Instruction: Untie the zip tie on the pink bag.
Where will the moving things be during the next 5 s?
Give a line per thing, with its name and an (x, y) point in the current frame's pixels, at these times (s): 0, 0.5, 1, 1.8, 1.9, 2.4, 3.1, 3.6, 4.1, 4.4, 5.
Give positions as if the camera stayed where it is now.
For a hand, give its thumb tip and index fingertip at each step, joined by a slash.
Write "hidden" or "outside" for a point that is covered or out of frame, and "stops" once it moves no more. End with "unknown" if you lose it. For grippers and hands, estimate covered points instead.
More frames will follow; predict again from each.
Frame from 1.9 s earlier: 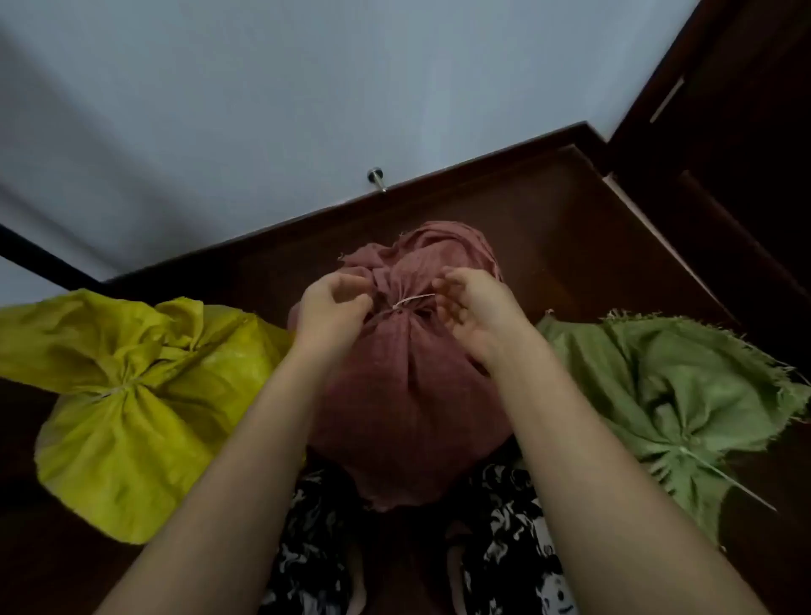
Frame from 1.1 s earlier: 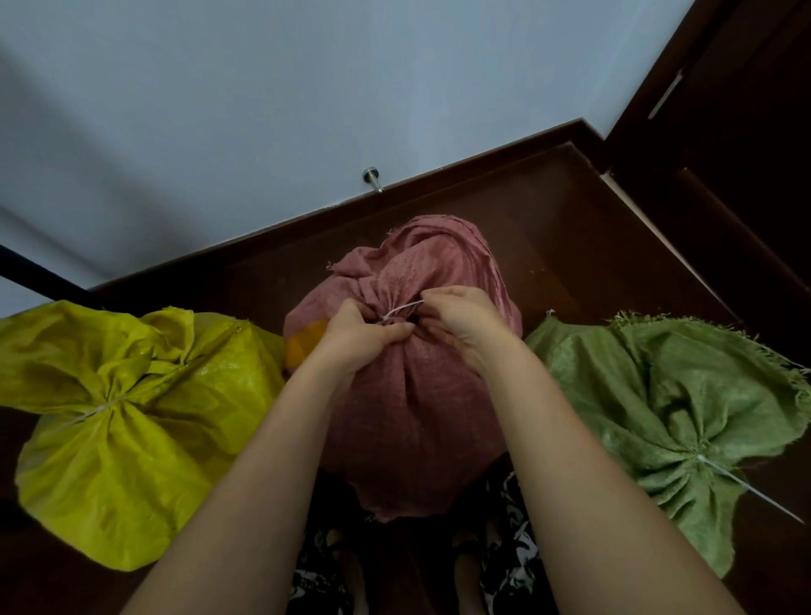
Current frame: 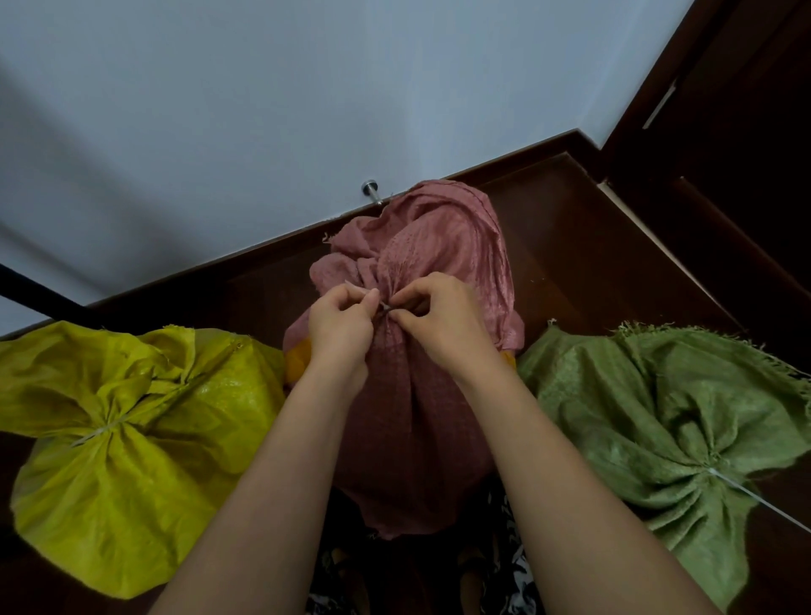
pink woven bag: (405, 361) (401, 353) (400, 349) (403, 355) (403, 355) (406, 354) (406, 354) (404, 353) (405, 350) stops
white zip tie: (387, 306) (390, 300) (390, 294) (404, 289) (405, 288) (408, 286) (407, 284) (402, 279) (404, 274) (400, 270) (401, 265)
left hand: (374, 294)/(381, 304) (376, 290)/(380, 296) (374, 288)/(377, 295) (395, 299)/(401, 291) (394, 298)/(400, 289) (394, 296)/(398, 287) (390, 293)/(398, 287) (387, 287)/(395, 281) (386, 279)/(394, 272) (386, 272)/(389, 270) (388, 270)/(391, 265)
right hand: (390, 309)/(389, 299) (399, 305)/(396, 293) (401, 296)/(405, 290) (408, 299)/(402, 292) (408, 298)/(402, 291) (409, 299)/(400, 292) (403, 291)/(398, 285) (398, 287)/(393, 279) (397, 280)/(394, 272) (395, 277)/(391, 270) (399, 269)/(393, 259)

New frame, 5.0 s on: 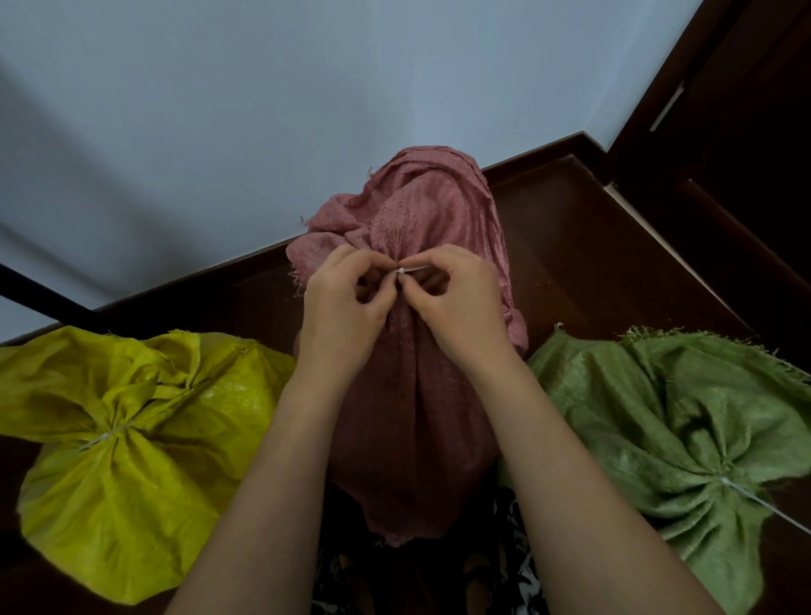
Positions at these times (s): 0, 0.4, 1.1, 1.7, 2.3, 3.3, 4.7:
pink woven bag: (408, 350) (409, 347) (413, 367) (412, 402) stops
white zip tie: (405, 270) (403, 266) (437, 268) (481, 248) (450, 347) hidden hidden
left hand: (392, 275)/(396, 270) (387, 268)/(393, 263) (420, 297)/(384, 259) (406, 257)/(393, 225) unknown
right hand: (403, 274)/(398, 264) (402, 270)/(400, 262) (446, 249)/(445, 252) (555, 208)/(553, 207) unknown

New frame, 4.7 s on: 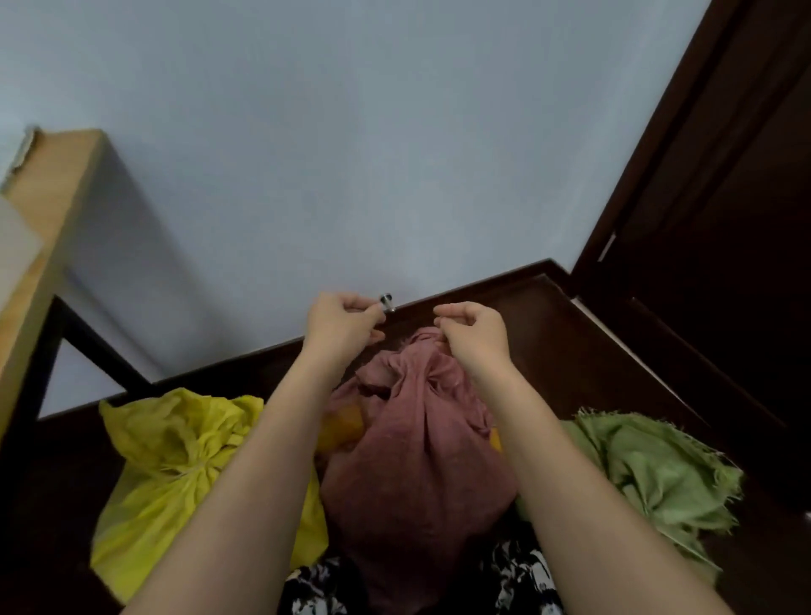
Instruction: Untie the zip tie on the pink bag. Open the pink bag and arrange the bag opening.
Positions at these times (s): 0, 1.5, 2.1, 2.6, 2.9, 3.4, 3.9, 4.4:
pink woven bag: (416, 469) (435, 420) (442, 453) (437, 449) (437, 454) (432, 468) (425, 474) (428, 492)
left hand: (378, 305)/(380, 309) (386, 288)/(426, 312) (377, 317)/(396, 317) (310, 333)/(333, 308) (331, 341)/(348, 340) (310, 338)/(310, 325) (313, 357)/(331, 347) (348, 383)/(348, 373)
right hand: (443, 323)/(432, 314) (518, 262)/(467, 293) (555, 324)/(542, 288) (640, 315)/(580, 299) (639, 322)/(572, 308) (567, 403)/(579, 408) (569, 373)/(537, 391) (518, 393)/(552, 409)

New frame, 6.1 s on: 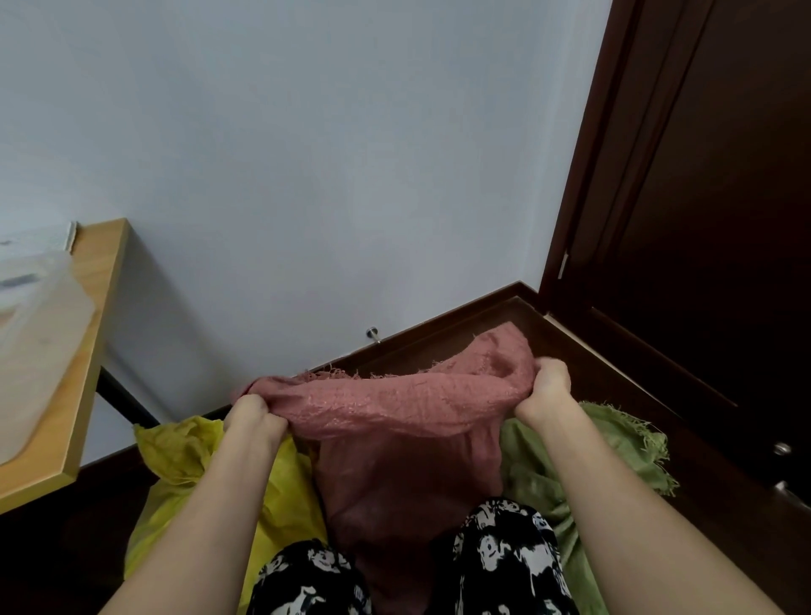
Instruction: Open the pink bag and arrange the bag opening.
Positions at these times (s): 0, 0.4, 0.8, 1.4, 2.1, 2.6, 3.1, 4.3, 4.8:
pink woven bag: (399, 463) (399, 464) (396, 459) (395, 459) (376, 440) (382, 439) (396, 442) (390, 437) (396, 435)
left hand: (254, 404)/(262, 393) (290, 377)/(255, 397) (250, 404)/(254, 404) (261, 363)/(275, 387) (271, 374)/(283, 360) (257, 375)/(267, 354) (397, 374)/(394, 331) (377, 361)/(363, 379) (346, 344)/(359, 349)
right hand: (530, 358)/(509, 358) (510, 368)/(510, 371) (530, 370)/(517, 384) (518, 412)/(544, 424) (381, 412)/(367, 405) (409, 355)/(418, 363) (419, 344)/(431, 367) (442, 349)/(447, 347) (430, 377)/(433, 370)

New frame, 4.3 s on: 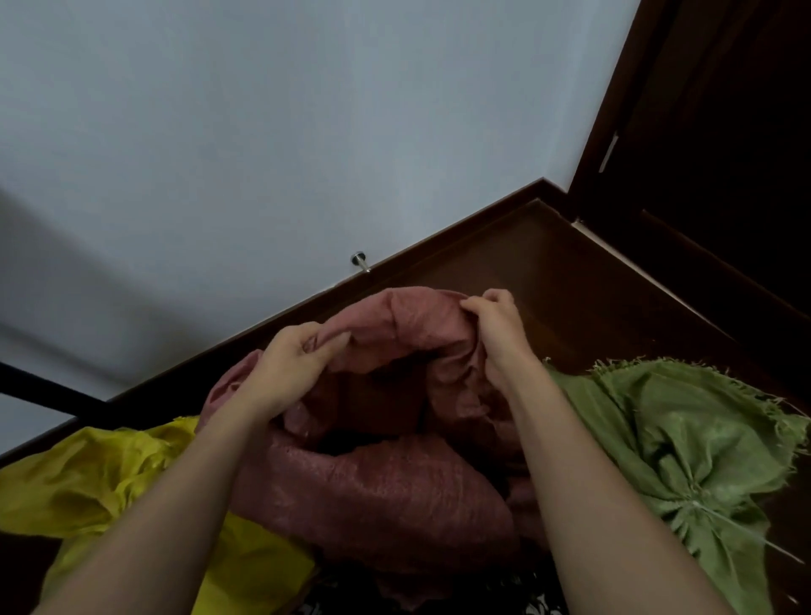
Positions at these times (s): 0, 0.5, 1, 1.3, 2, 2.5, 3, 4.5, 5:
pink woven bag: (387, 450) (395, 443) (384, 460) (390, 454) (393, 448) (392, 437) (397, 441) (402, 462) (406, 453)
left hand: (357, 332)/(337, 358) (304, 303)/(326, 310) (398, 345)/(385, 289) (425, 328)/(430, 341) (382, 298)/(370, 280) (506, 355)/(491, 359) (482, 338)/(477, 336) (384, 420)/(380, 458) (388, 480)/(388, 469)
right hand: (460, 301)/(468, 296) (443, 344)/(446, 330) (468, 308)/(459, 311) (458, 283)/(490, 278) (480, 312)/(471, 332) (488, 313)/(479, 304) (475, 363)/(487, 370) unknown

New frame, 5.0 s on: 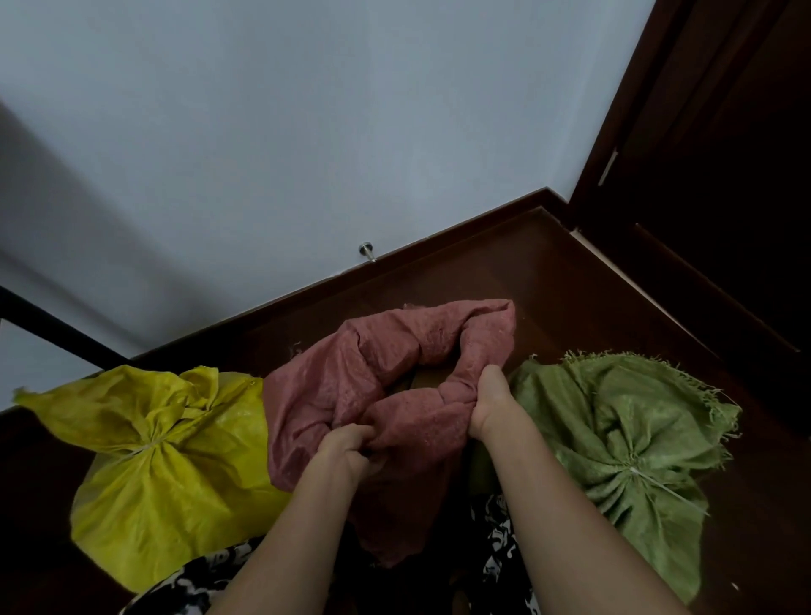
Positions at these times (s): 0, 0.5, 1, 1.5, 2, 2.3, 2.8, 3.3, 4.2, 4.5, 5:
pink woven bag: (393, 412) (382, 414) (379, 417) (385, 410) (373, 409) (369, 408) (377, 415) (385, 419) (370, 409) (354, 407) (357, 414)
left hand: (376, 434)/(377, 427) (322, 416)/(334, 422) (303, 404)/(313, 401) (288, 401)/(296, 397) (273, 354)/(293, 355) (272, 350)/(291, 354) (282, 326)/(280, 312) (320, 330)/(332, 331) (394, 328)/(384, 294) (357, 305)/(358, 321) (332, 317)/(343, 330)
right hand: (478, 361)/(452, 364) (480, 375)/(519, 383) (360, 450)/(360, 430) (356, 466)/(346, 459) (349, 375)/(368, 341) (380, 337)/(373, 343) (365, 314)/(377, 331) (371, 337)/(382, 290) (406, 296)/(408, 311) (388, 307)/(398, 296) (415, 306)/(419, 317)

